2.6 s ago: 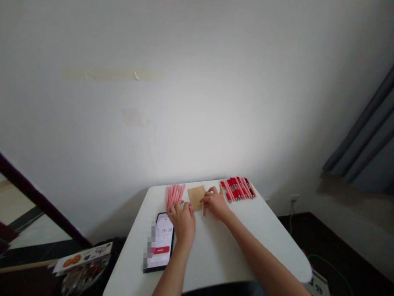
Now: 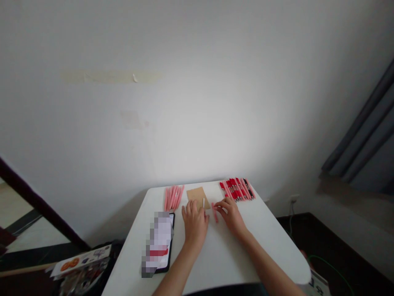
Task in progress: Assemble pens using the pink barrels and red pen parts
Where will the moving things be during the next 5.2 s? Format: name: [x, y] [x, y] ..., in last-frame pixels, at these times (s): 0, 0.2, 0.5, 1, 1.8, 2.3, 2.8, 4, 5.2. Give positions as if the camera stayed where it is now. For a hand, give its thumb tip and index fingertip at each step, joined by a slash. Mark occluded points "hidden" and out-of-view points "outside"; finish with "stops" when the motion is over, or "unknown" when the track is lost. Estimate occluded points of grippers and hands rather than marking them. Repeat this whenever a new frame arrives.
red-pink pen grip section: [215, 213] [215, 213] [215, 213] [215, 213] [215, 213] [215, 213] [218, 208] [215, 209] [220, 202]

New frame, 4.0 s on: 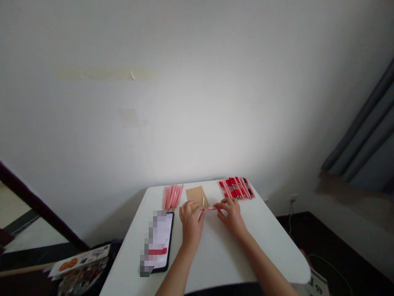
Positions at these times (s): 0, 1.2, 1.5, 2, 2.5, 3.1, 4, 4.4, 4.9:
pink pen barrel: [203, 210] hidden hidden hidden [199, 212] [189, 210] [197, 210] stops
white pen refill: [203, 205] [203, 205] [202, 206] [205, 207] [207, 210] [212, 205] [208, 209] stops
red-pink pen grip section: [214, 208] [219, 201] [215, 207] [214, 213] stops
left hand: [203, 211]/[204, 209] [203, 214]/[200, 212] [203, 216]/[200, 216] [200, 213]/[201, 212] [200, 210]/[200, 210] [190, 212]/[191, 210] [197, 211]/[198, 211] stops

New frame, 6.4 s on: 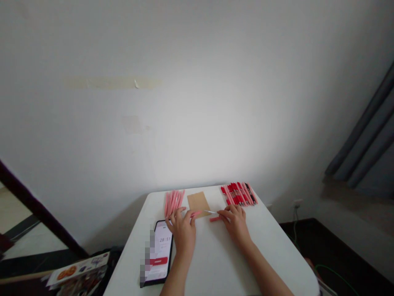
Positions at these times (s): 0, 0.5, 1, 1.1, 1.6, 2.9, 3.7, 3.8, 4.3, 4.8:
pink pen barrel: [194, 214] [197, 215] [200, 216] [202, 217] [203, 220] [199, 216] [204, 218] stops
red-pink pen grip section: [215, 220] [215, 220] [215, 220] [215, 220] [215, 220] [220, 211] [216, 215] stops
left hand: [193, 217]/[194, 213] [195, 216]/[197, 212] [199, 217]/[202, 214] [201, 218]/[203, 215] [205, 220]/[206, 218] [197, 216]/[198, 214] [202, 218]/[203, 216] [202, 219]/[204, 217] [200, 219]/[204, 219] [203, 217]/[204, 218]

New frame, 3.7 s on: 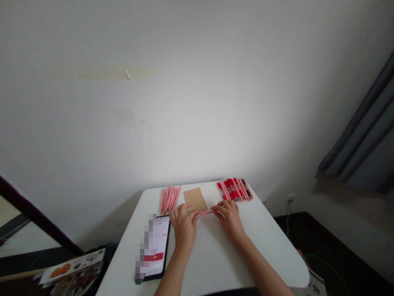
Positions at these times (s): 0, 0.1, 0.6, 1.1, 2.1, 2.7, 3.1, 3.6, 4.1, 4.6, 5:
pink pen barrel: [199, 214] [200, 214] [200, 214] [200, 214] [201, 213] [200, 213] [201, 213] [201, 214] [201, 214] [201, 213] [211, 210]
red-pink pen grip section: [211, 211] [211, 211] [210, 212] [212, 213] [215, 211] [215, 211] [215, 210] [214, 212] [214, 212] [214, 211] [202, 214]

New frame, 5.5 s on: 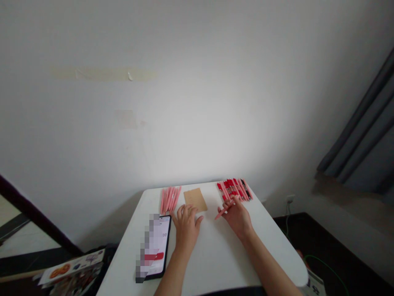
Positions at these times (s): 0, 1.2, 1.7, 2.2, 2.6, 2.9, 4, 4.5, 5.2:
brown paper square: [195, 201] [195, 201] [196, 202] [199, 205] [202, 206] [207, 210] stops
red-pink pen grip section: [219, 215] [222, 216] [219, 213] [218, 205] [215, 206] [215, 211] [213, 215] [214, 214] [218, 205]
left hand: [200, 217]/[198, 210] [199, 219]/[198, 211] [196, 216]/[196, 210] [198, 218]/[201, 214] [201, 221]/[202, 213] [203, 224]/[201, 210] stops
right hand: [235, 196]/[232, 202] [240, 196]/[237, 206] [227, 205]/[230, 195] [225, 201]/[224, 203] [217, 207]/[216, 206] [217, 211]/[214, 212] [213, 215]/[211, 217] [214, 213]/[214, 215] [220, 205]/[217, 205]

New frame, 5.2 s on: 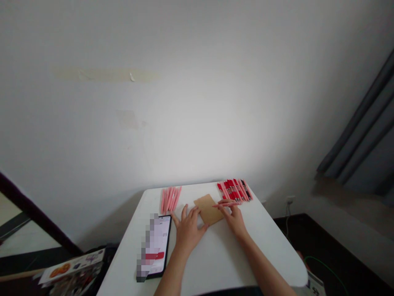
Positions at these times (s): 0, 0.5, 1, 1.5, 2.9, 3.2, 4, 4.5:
brown paper square: [209, 210] [198, 201] stops
pink pen barrel: [231, 204] [234, 205] [234, 208] [234, 204] [202, 208] [203, 208] [236, 193] hidden
red-pink pen grip section: [218, 206] [226, 215] [225, 217] [226, 218] [214, 209] [215, 208] [239, 202] hidden
left hand: [205, 223]/[201, 211] [190, 214]/[191, 205] [189, 213]/[191, 204] [191, 213]/[192, 204] [194, 209]/[193, 207] [192, 209]/[192, 207] [195, 210]/[193, 203] [196, 211]/[194, 204]
right hand: [220, 205]/[217, 206] [231, 200]/[229, 199] [244, 197]/[236, 210] [239, 195]/[227, 202] [220, 211]/[215, 209] [221, 209]/[217, 208] [236, 199]/[234, 200] [237, 200]/[234, 200]

